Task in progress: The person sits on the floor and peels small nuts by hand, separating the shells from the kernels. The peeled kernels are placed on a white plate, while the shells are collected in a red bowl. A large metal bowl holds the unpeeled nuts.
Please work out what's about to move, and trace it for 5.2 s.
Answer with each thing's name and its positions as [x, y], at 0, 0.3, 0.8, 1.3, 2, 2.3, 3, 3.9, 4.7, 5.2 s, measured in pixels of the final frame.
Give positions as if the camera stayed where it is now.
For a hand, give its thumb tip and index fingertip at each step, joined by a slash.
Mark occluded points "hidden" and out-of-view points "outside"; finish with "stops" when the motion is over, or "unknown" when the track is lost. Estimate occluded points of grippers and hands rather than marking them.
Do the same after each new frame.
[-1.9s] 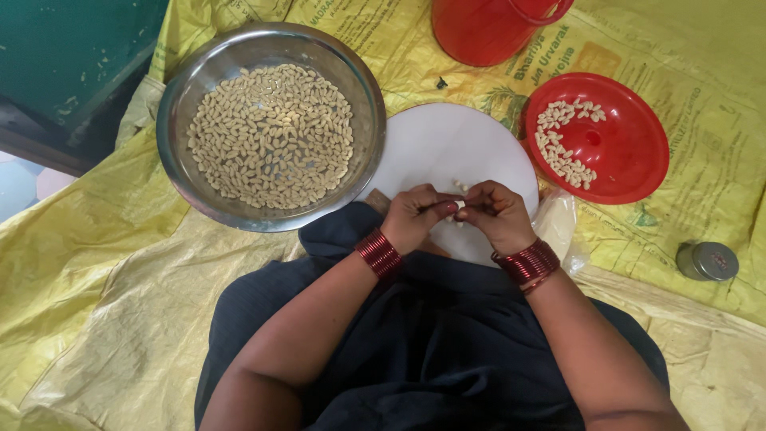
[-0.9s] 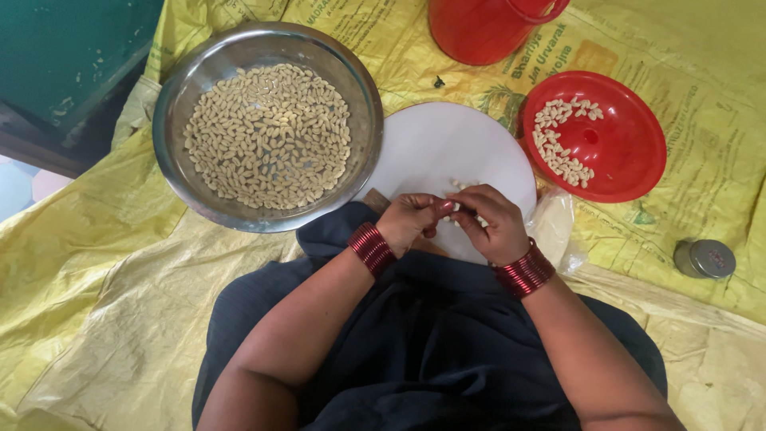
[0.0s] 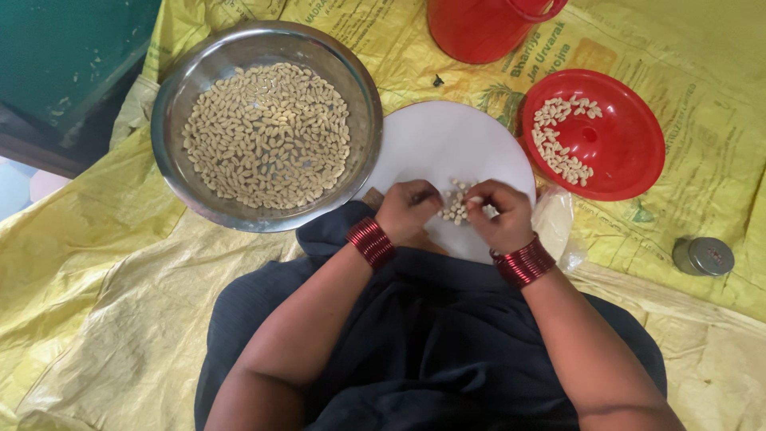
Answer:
small pale nut: hidden hidden [423, 199] [430, 195] [447, 203] [454, 201] [451, 203] [457, 204] [513, 195] hidden
left hand: [438, 201]/[439, 202] [416, 178]/[417, 200] [419, 196]/[431, 193] [428, 196]/[434, 192] [443, 207]/[448, 196] [446, 206]/[451, 195] [444, 205]/[451, 208] [445, 202]/[451, 206] [406, 164]/[410, 163] [421, 186]/[416, 182]
right hand: [470, 202]/[469, 199] [507, 177]/[497, 183] [478, 203]/[473, 197] [472, 205]/[468, 197] [455, 202]/[449, 201] [460, 207]/[456, 201] [457, 206]/[453, 198] [452, 208]/[454, 193] [507, 195]/[505, 188] [480, 207]/[476, 198]

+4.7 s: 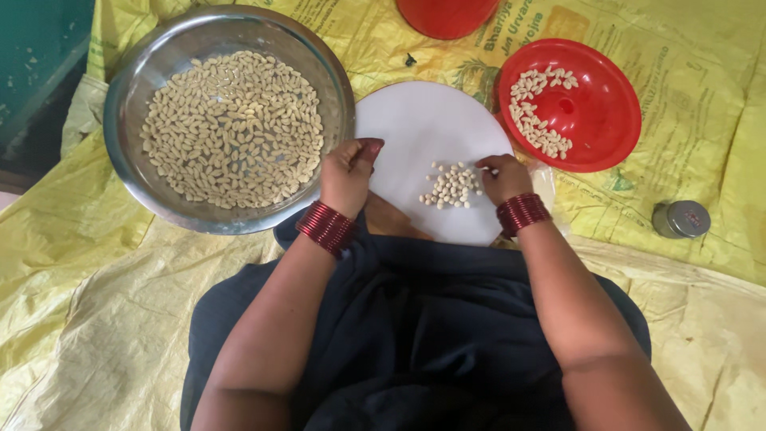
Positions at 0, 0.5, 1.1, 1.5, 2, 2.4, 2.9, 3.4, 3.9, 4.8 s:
left hand: [375, 149]/[379, 147] [393, 170]/[388, 166] [393, 179]/[394, 167] [394, 183]/[394, 177] [418, 191]/[421, 195] [417, 191]/[420, 194] [404, 179]/[406, 179] [400, 179]/[405, 180] [399, 188]/[401, 178] [385, 171]/[383, 178]
right hand: [482, 171]/[480, 164] [457, 185]/[452, 177] [467, 208]/[471, 203] [463, 193]/[468, 187] [428, 193]/[428, 182] [424, 197]/[423, 184] [470, 188]/[477, 184] [462, 203]/[469, 201] [504, 173]/[509, 167] [547, 234]/[561, 226]

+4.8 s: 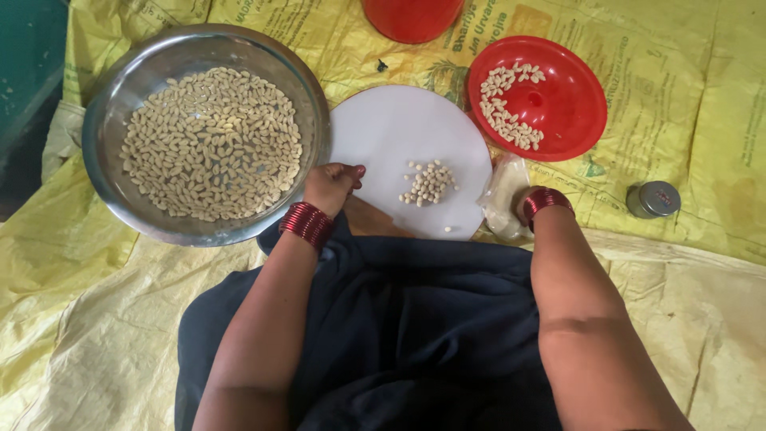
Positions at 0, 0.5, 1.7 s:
left hand: [362, 170]/[360, 178] [409, 169]/[400, 181] [390, 203]/[399, 190]
right hand: [525, 221]/[538, 212] [417, 186]/[410, 166] [453, 229]/[455, 221]

